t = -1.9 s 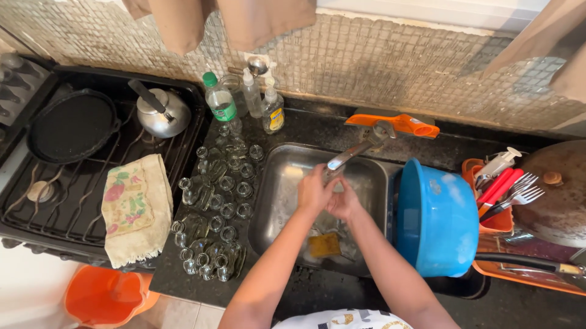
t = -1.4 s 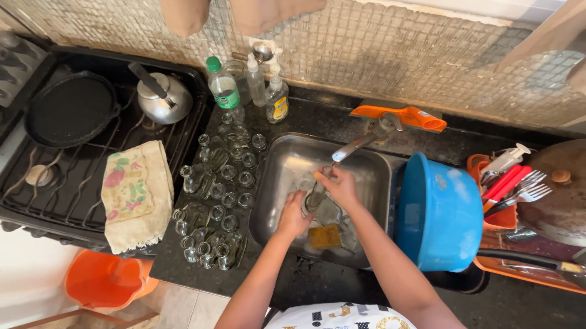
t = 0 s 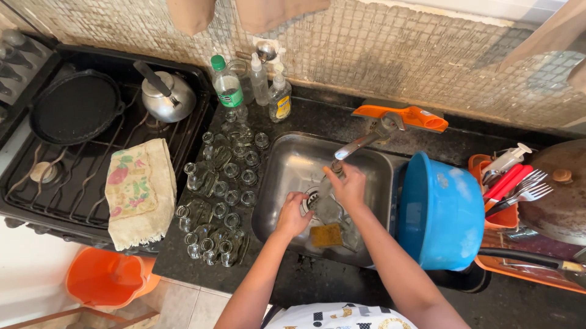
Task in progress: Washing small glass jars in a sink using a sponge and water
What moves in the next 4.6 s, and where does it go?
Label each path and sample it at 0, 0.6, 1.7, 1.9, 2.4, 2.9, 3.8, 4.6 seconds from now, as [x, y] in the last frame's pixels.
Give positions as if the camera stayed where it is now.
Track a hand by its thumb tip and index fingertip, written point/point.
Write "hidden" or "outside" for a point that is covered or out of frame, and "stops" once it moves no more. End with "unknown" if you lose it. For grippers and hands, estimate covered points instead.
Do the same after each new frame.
small clear glass flask bottle: [325, 186] [326, 186] [318, 169] [317, 169] [316, 168] [340, 172] [323, 184] [324, 184]
left hand: [312, 212]/[307, 198] [312, 214]/[307, 197] [328, 176]/[313, 154] [328, 176]/[313, 154] [327, 174]/[311, 152] [345, 179]/[336, 163] [313, 211]/[308, 198] [312, 210]/[306, 198]
right hand: [327, 170]/[337, 166] [327, 171]/[335, 168] [319, 178]/[305, 191] [316, 176]/[303, 189] [315, 173]/[301, 186] [349, 177]/[340, 180] [323, 173]/[330, 161] [328, 174]/[335, 166]

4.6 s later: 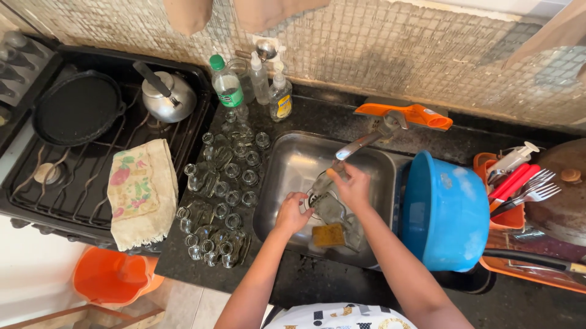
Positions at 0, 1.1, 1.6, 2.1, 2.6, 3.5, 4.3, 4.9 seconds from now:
small clear glass flask bottle: [324, 184] [321, 204] [308, 196] [299, 184] [306, 195] [299, 241] [169, 253] [168, 230]
small clear glass flask bottle: [330, 209] hidden hidden [323, 203] [338, 189] [329, 182] [322, 177] [320, 178]
left hand: [312, 210]/[307, 198] [310, 230]/[297, 205] [317, 205]/[304, 195] [307, 192]/[298, 173] [311, 206]/[307, 190] [314, 230]/[305, 223] [192, 249]/[168, 252] [191, 235]/[169, 221]
right hand: [328, 173]/[335, 165] [326, 193]/[331, 181] [328, 186]/[322, 201] [320, 221]/[342, 204] [329, 190]/[341, 176] [340, 177]/[341, 169] [328, 178]/[341, 168] [326, 178]/[339, 168]

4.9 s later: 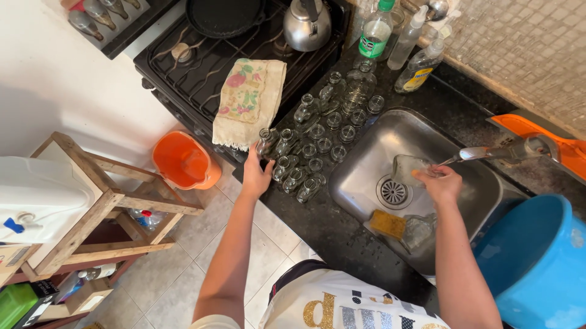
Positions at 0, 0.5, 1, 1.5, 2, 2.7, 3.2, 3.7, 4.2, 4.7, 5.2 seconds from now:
small clear glass flask bottle: [265, 145] [273, 134] stops
small clear glass flask bottle: [410, 170] [418, 169] [421, 174] [398, 191] [392, 187] [433, 163] [409, 169] [412, 177] [420, 170] [421, 170] [427, 181]
left hand: [273, 160]/[261, 139] [264, 170]/[253, 137] [373, 202]/[384, 200] [365, 203]/[368, 199] [381, 208]/[370, 179] [434, 173]/[446, 151] [397, 189]/[410, 159] [397, 197]/[393, 179] [385, 202]/[383, 192] [387, 200]/[385, 192] [377, 197]/[377, 190]
right hand: [414, 173]/[432, 170] [413, 167]/[428, 162] [422, 173]/[430, 171] [395, 190]/[403, 183] [415, 178]/[414, 186] [419, 166]/[407, 166] [419, 143]/[417, 152] [416, 161]/[423, 159] [422, 159]/[429, 158] [425, 159]/[430, 158] [424, 174]/[432, 174]

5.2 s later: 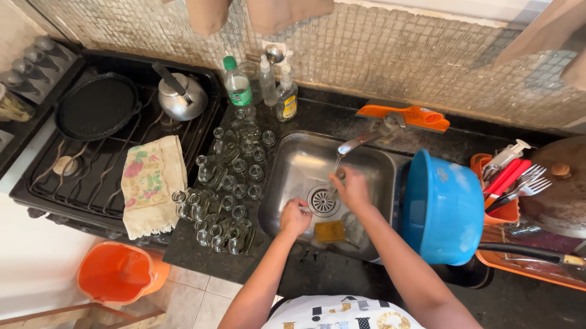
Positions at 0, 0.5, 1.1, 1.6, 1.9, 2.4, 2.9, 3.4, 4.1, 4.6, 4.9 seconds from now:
small clear glass flask bottle: [336, 182] [332, 191] [330, 194] [319, 196] [326, 174] [323, 173] [316, 181] [327, 174] [331, 169] [326, 188] [320, 206]
left hand: [308, 213]/[306, 207] [309, 219]/[301, 201] [309, 224]/[301, 202] [321, 215]/[307, 203] [322, 194]/[313, 181] [320, 194]/[309, 181] [316, 197]/[304, 185] [311, 221]/[298, 203] [313, 220]/[303, 206] stops
right hand: [330, 178]/[337, 174] [328, 182]/[334, 179] [329, 183]/[338, 182] [336, 176]/[333, 188] [322, 182]/[319, 187] [319, 183]/[311, 185] [326, 175]/[314, 183] [328, 169]/[333, 162] [330, 167]/[335, 160] [330, 179]/[335, 176] [323, 192]/[328, 187]

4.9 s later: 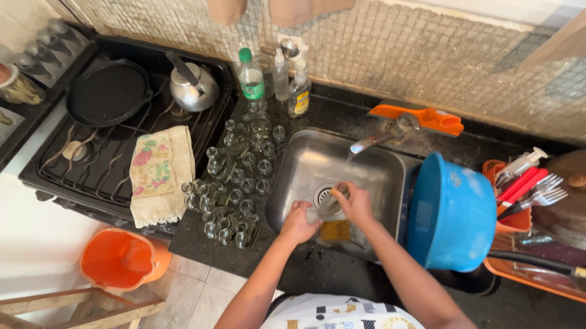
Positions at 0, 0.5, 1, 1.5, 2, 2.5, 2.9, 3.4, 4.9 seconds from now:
small clear glass flask bottle: [328, 207] [327, 201] [323, 187] [321, 177] [352, 170] [331, 171] [339, 171] [325, 184] [323, 187]
small clear glass flask bottle: [361, 232] [361, 232] [361, 232] [361, 232] [361, 232] [361, 232] [361, 232] [361, 232] [348, 178]
left hand: [321, 223]/[311, 207] [321, 225]/[306, 204] [327, 200]/[313, 183] [327, 192]/[313, 171] [317, 208]/[310, 191] [318, 213]/[315, 201] [319, 214]/[318, 203] [330, 191]/[314, 175] [320, 198]/[312, 198]
right hand: [332, 192]/[337, 187] [325, 197]/[330, 187] [336, 190]/[330, 200] [325, 179]/[321, 185] [370, 180]/[357, 181] [333, 163]/[339, 157] [340, 167]/[345, 157] [341, 172]/[333, 180] [361, 174]/[351, 175]

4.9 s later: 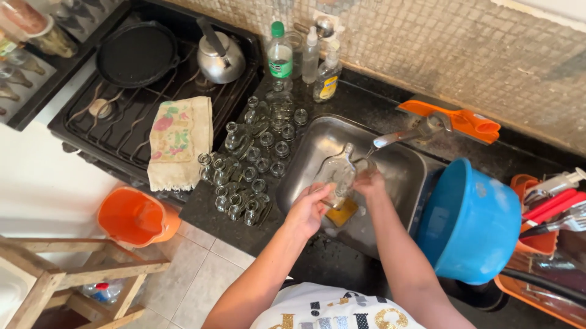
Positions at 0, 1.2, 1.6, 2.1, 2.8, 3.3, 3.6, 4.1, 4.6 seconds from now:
small clear glass flask bottle: [335, 175] [269, 226] [265, 221] stops
small clear glass flask bottle: [363, 170] [342, 172] [351, 165] [359, 165] [351, 199] [348, 198] [348, 199] [355, 177] [347, 184]
left hand: [331, 186]/[323, 184] [279, 227]/[260, 226] [290, 238]/[263, 247] [332, 202]/[323, 196] [317, 197]/[318, 195] [314, 194]/[315, 193] stops
right hand: [377, 167]/[366, 167] [348, 164]/[352, 157] [352, 158]/[365, 153] [357, 161]/[368, 153] [351, 193]/[356, 179] [347, 193]/[353, 184] [346, 188]/[349, 176] [360, 179]/[344, 178] [367, 165]/[351, 168]

